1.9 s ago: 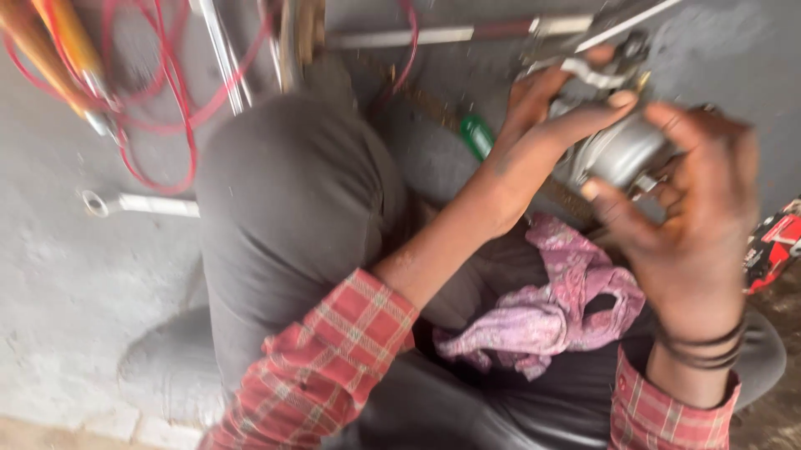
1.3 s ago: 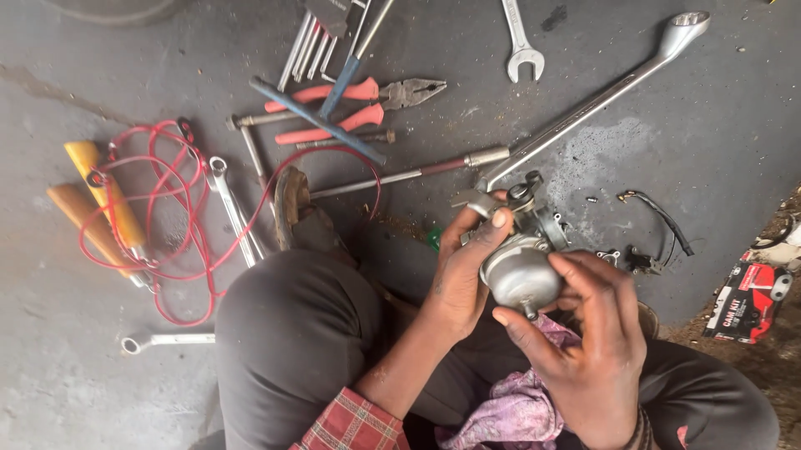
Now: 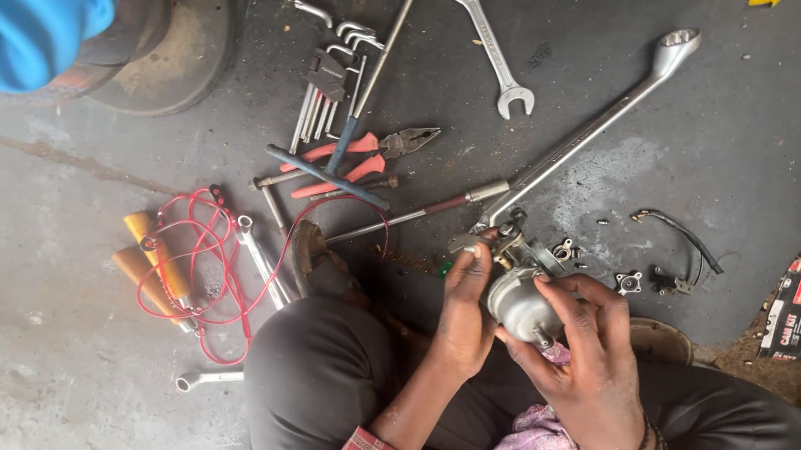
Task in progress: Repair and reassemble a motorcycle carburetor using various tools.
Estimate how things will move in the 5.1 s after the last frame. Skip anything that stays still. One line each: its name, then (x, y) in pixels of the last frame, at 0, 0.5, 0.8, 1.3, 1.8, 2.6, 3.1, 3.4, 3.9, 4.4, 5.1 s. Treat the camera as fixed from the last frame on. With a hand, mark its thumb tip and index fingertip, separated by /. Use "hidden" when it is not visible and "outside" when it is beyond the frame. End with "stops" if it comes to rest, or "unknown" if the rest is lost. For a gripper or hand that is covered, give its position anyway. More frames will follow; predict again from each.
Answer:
metal carburetor body: (517, 260) (510, 267) (509, 272) (517, 283) (520, 289) (514, 283) (521, 283) (526, 275) (515, 274) (495, 262) (486, 256)
silver carburetor float bowl: (529, 311) (544, 314) (562, 305) (557, 317) (541, 318) (515, 317) (536, 319) (539, 319) (565, 318) (703, 330) (556, 314)
left hand: (477, 245)/(501, 237) (464, 245)/(491, 235) (468, 241)/(498, 244) (486, 246)/(510, 260) (503, 253)/(523, 277) (496, 249)/(515, 273) (496, 249)/(518, 272) (507, 254)/(516, 255) (490, 248)/(510, 239) (473, 233)/(498, 228) (459, 231)/(489, 227)
right hand: (501, 337)/(544, 278) (514, 339)/(556, 280) (539, 334)/(573, 273) (587, 344)/(533, 325) (577, 362)/(513, 340) (545, 352)/(531, 302) (527, 351)/(578, 278) (536, 353)/(582, 278) (566, 355)/(614, 282) (695, 375)/(708, 300) (571, 289)/(588, 286)

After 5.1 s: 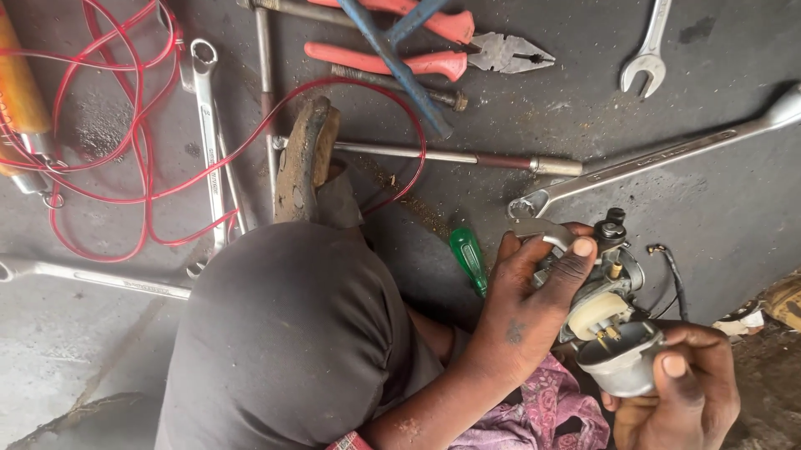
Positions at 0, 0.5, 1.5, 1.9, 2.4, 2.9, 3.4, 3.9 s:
metal carburetor body: (598, 285) (600, 286) (607, 276) (615, 268) (621, 269) (610, 271) (602, 288) (605, 293)
silver carburetor float bowl: (623, 359) (617, 348) (595, 329) (597, 324) (596, 325) (595, 324) (575, 341) (588, 345)
left hand: (590, 248)/(594, 243) (597, 258)/(594, 249) (591, 251)/(597, 247) (591, 239)/(599, 245) (603, 236)/(606, 246) (602, 259)/(593, 250) (588, 256)/(593, 261) (612, 273)/(597, 266)
right hand: (668, 346)/(664, 337) (667, 325)/(649, 328) (570, 360)/(647, 321) (570, 350)/(645, 314) (561, 356)/(638, 315) (555, 355)/(633, 304) (602, 335)/(611, 310) (616, 331)/(622, 316)

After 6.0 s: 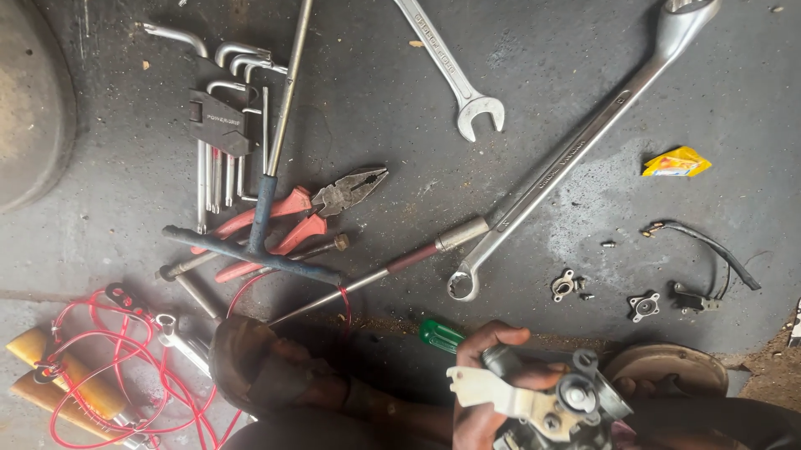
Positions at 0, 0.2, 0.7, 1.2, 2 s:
metal carburetor body: (557, 406) (553, 394) (523, 371) (520, 373) outside
silver carburetor float bowl: hidden hidden (555, 437) (542, 427) outside
green-handled screwdriver: (443, 337) (443, 337) (443, 337) (443, 337) (578, 393)
left hand: (507, 383)/(536, 362) (565, 410)/(543, 347) (545, 424)/(519, 326) (535, 448)/(511, 342) outside/(410, 432)
right hand: (764, 369)/(752, 350) (657, 380)/(643, 362) (584, 388)/(584, 378) (586, 418)/(568, 398) (599, 351)/(602, 325)

